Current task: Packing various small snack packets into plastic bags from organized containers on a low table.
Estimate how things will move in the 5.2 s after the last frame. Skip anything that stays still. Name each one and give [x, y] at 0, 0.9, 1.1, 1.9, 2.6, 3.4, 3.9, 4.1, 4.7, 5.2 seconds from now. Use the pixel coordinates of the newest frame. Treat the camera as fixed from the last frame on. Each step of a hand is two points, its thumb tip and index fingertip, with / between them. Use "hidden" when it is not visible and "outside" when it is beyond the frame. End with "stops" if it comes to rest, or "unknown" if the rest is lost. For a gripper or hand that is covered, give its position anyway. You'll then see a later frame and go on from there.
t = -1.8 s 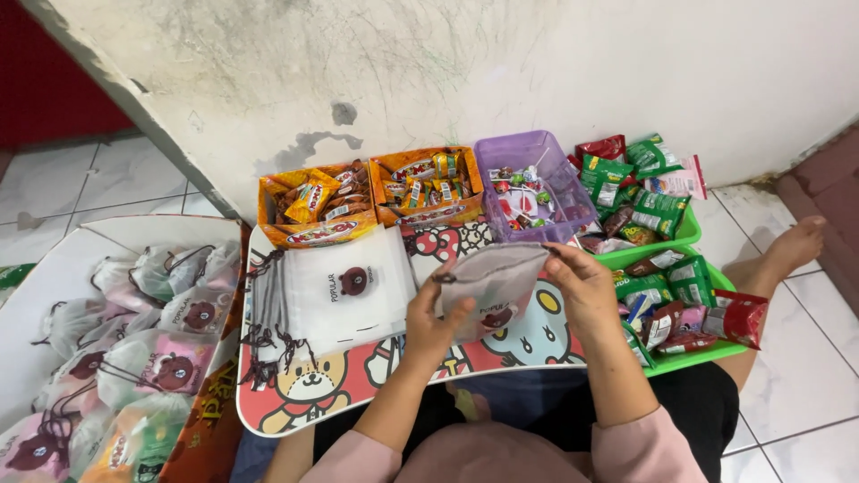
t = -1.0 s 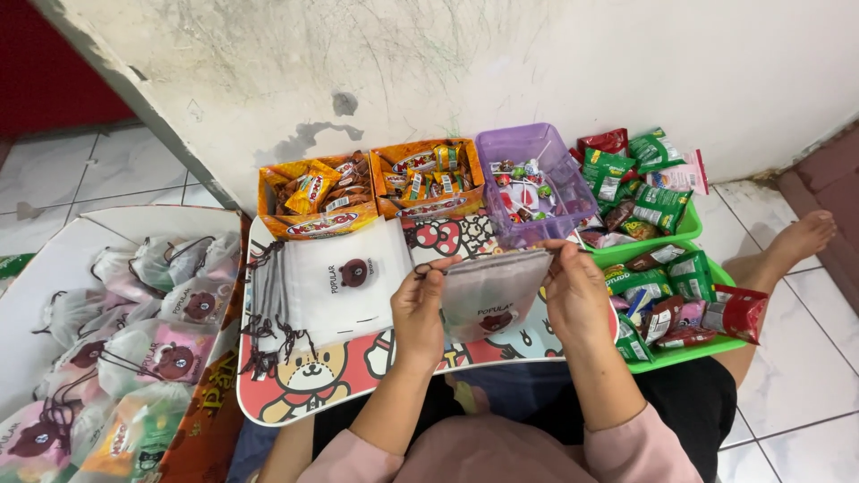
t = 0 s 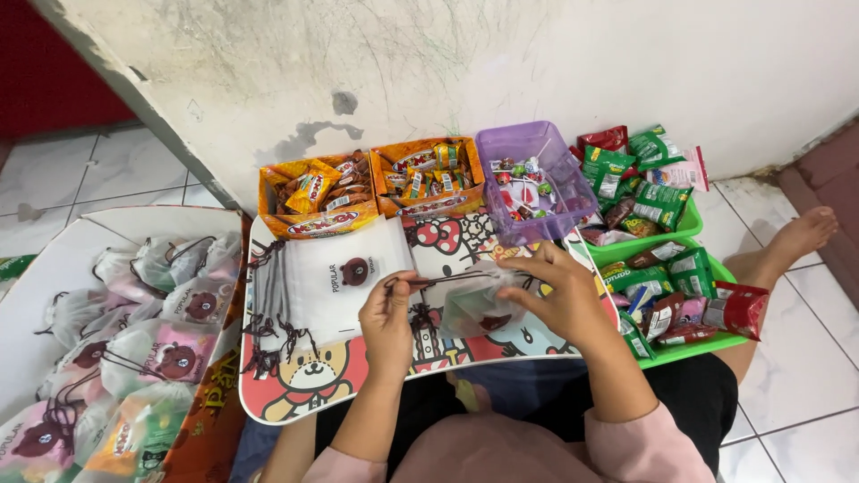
frosted bear drawstring bag with red and green snacks: [486, 306] [480, 286] [486, 285] [493, 292] [495, 302] [486, 318] [501, 326] [507, 326] [546, 273] [511, 298]
left hand: [402, 282]/[414, 275] [455, 273]/[423, 257] [410, 269]/[431, 262] [440, 277]/[451, 275] [464, 291]/[461, 283] [452, 278]/[453, 284] [484, 307]/[471, 295] [493, 311]/[484, 301] [508, 289]/[502, 293] [463, 275]/[448, 260]
right hand: [501, 294]/[502, 262] [533, 300]/[522, 251] [521, 307]/[520, 263] [509, 317]/[517, 285] [531, 296]/[543, 303] [536, 301]/[540, 302] [541, 302]/[540, 300] [536, 294]/[539, 293] [531, 308]/[530, 312] [527, 276]/[531, 268]

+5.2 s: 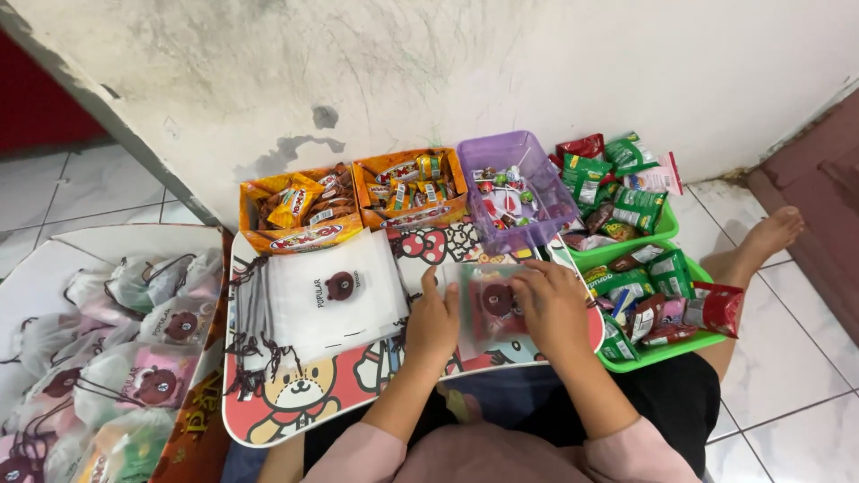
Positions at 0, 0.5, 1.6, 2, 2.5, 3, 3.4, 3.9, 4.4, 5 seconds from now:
frosted bear drawstring bag with red and green snacks: [497, 306] [495, 303] [499, 302] [501, 299] [510, 305] [505, 353] [351, 297] [5, 419] [16, 319] [142, 306]
left hand: [448, 284]/[433, 271] [454, 295]/[462, 273] [450, 294]/[455, 267] [460, 285]/[443, 259] [488, 331]/[464, 262] [495, 382]/[486, 325] [369, 341]/[344, 304] [8, 418]/outside outside [433, 302]/[385, 278]
right hand: [511, 283]/[515, 276] [469, 296]/[475, 272] [531, 270]/[533, 280] [552, 260]/[541, 266] [531, 289]/[532, 280] [502, 282]/[499, 287] [501, 278]/[499, 277] [495, 283]/[493, 285] stops

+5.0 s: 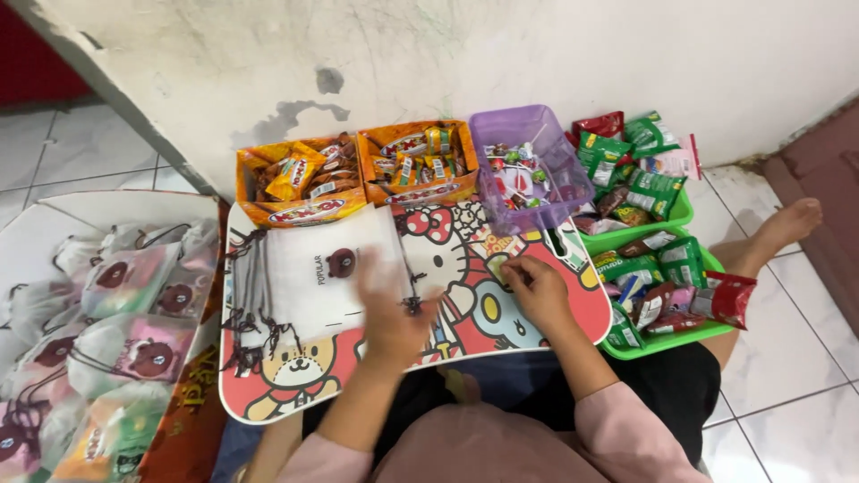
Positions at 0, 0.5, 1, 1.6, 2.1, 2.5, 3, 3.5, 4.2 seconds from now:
green Garuda Rosta snack packet: [603, 158] [603, 158] [602, 158] [637, 196] [497, 288] [498, 297] [497, 298] [489, 286] [461, 268]
brown chocolate snack packet: hidden hidden hidden hidden [618, 198] [618, 198] [609, 205] [603, 236] [516, 266]
left hand: [437, 286]/[388, 261] [501, 298]/[480, 265] [501, 296]/[482, 267] [499, 296]/[481, 266] [484, 283]/[473, 249] [510, 302]/[499, 262] [511, 303]/[502, 264] [506, 298]/[490, 263] [485, 284]/[483, 259]
right hand: [503, 273]/[504, 267] [535, 241]/[536, 238] [613, 162]/[640, 134] [631, 215]/[651, 211] [514, 296]/[520, 279] [509, 303]/[509, 289] [590, 213]/[598, 208] [588, 259]/[619, 227] [497, 299]/[510, 277]

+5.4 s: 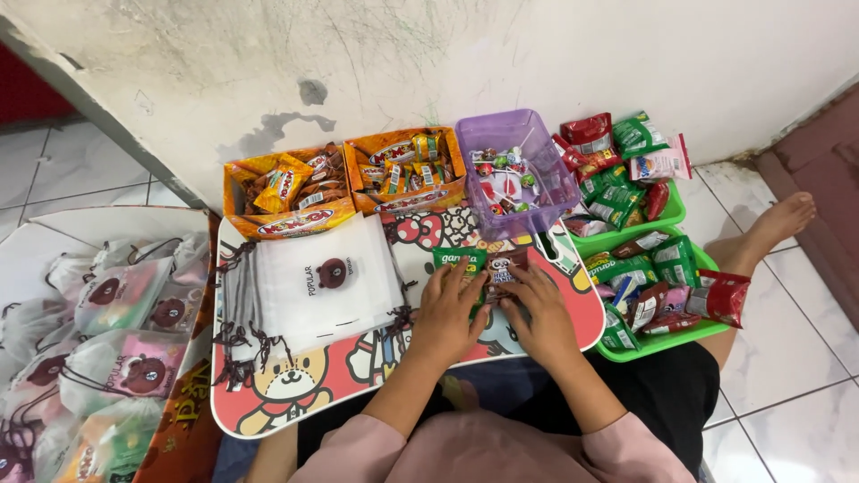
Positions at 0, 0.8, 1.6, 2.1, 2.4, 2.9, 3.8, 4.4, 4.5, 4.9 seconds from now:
green Garuda Rosta snack packet: [460, 275] [476, 296] stops
brown chocolate snack packet: [506, 272] [505, 273] [505, 273] [514, 273] [518, 273] [531, 281] stops
yellow-orange snack packet: [282, 184] [287, 177] [415, 269] [428, 282] [435, 290] stops
frosted bear drawstring bag: [322, 279] [322, 279] [322, 279] [322, 279] [319, 283] [365, 277] [440, 284] [420, 320] [420, 321] [415, 326]
left hand: [486, 307]/[483, 275] [303, 192]/[281, 167] [423, 270]/[397, 233] [464, 304]/[440, 281] [414, 285]/[372, 256] [408, 304]/[409, 272] [347, 301]/[357, 270] [451, 308]/[444, 324] [447, 309]/[446, 325] [453, 316]/[460, 321]
right hand: [503, 302]/[501, 289] [521, 293]/[522, 281] [525, 292]/[522, 286] [523, 292]/[520, 288] [522, 293]/[519, 289] [525, 297]/[519, 293] [487, 303]/[491, 289] [459, 330]/[444, 331] [450, 333]/[445, 332] [448, 319]/[449, 309]

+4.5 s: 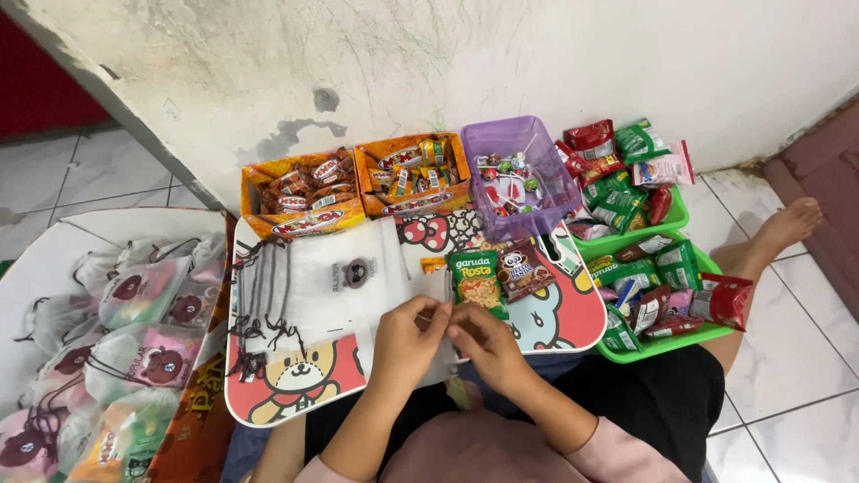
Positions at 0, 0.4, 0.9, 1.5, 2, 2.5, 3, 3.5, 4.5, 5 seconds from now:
green Garuda Rosta snack packet: [476, 282] [476, 282] [476, 282] [482, 294] [487, 294] [422, 286] [434, 308] [427, 310] [363, 265] [382, 271]
brown chocolate snack packet: [523, 270] [523, 270] [523, 270] [523, 270] [523, 270] [523, 270] [523, 270] [523, 270] [515, 279] [544, 290]
frosted bear drawstring bag: [423, 318] [418, 323] [409, 294] [397, 288] [399, 281] [434, 288] [440, 313] [455, 321] [403, 266] [420, 272]
left hand: [448, 306]/[448, 321] [455, 314]/[462, 319] [379, 298]/[381, 307] [400, 287]/[400, 298] [422, 290]/[420, 297] [491, 325]/[485, 320] [407, 292]/[378, 258] [432, 303]/[420, 298] [375, 268]/[362, 262] [400, 289]/[382, 265]
right hand: [451, 329]/[447, 329] [450, 316]/[452, 308] [466, 305]/[455, 301] [489, 301]/[486, 261] [501, 294]/[513, 274] [477, 316]/[463, 307] [487, 319]/[476, 314] [495, 314]/[484, 307] [528, 285]/[517, 272] [542, 307]/[555, 279]

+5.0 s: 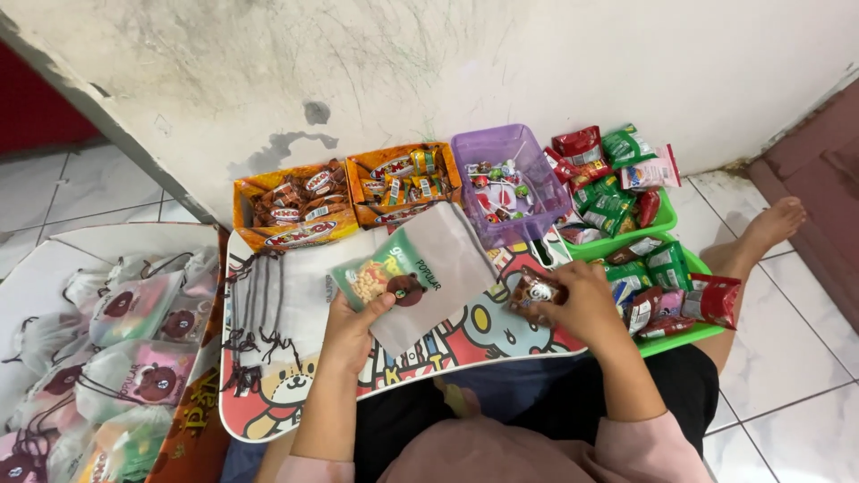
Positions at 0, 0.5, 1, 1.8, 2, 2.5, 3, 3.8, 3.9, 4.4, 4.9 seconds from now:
green Garuda Rosta snack packet: [377, 275] [412, 286] [422, 285] [437, 291] [438, 295] [435, 293] [439, 292] [445, 298] [447, 299] [438, 294] [359, 269]
brown chocolate snack packet: [537, 291] [537, 259] [506, 276] [477, 305] [467, 309] [462, 304] [456, 305] [453, 312] [455, 313] [443, 311] [355, 296]
frosted bear drawstring bag: [415, 278] [447, 294] [455, 293] [465, 303] [464, 305] [462, 302] [463, 305] [471, 313] [471, 315] [460, 308] [385, 273]
left hand: [395, 295]/[377, 272] [423, 313]/[407, 282] [427, 303]/[405, 276] [452, 334]/[420, 277] [462, 334]/[420, 273] [454, 328]/[420, 274] [455, 331]/[421, 272] [436, 356]/[410, 276] [437, 357]/[410, 277] [441, 331]/[418, 280] [336, 302]/[354, 267]
right hand: [537, 309]/[549, 281] [546, 269]/[558, 253] [529, 282]/[525, 271] [489, 305]/[505, 289] [480, 315]/[502, 295] [478, 315]/[500, 292] [464, 324]/[474, 293] [492, 323]/[493, 322] [493, 324]/[493, 320] [483, 337]/[475, 321] [448, 308]/[455, 277]

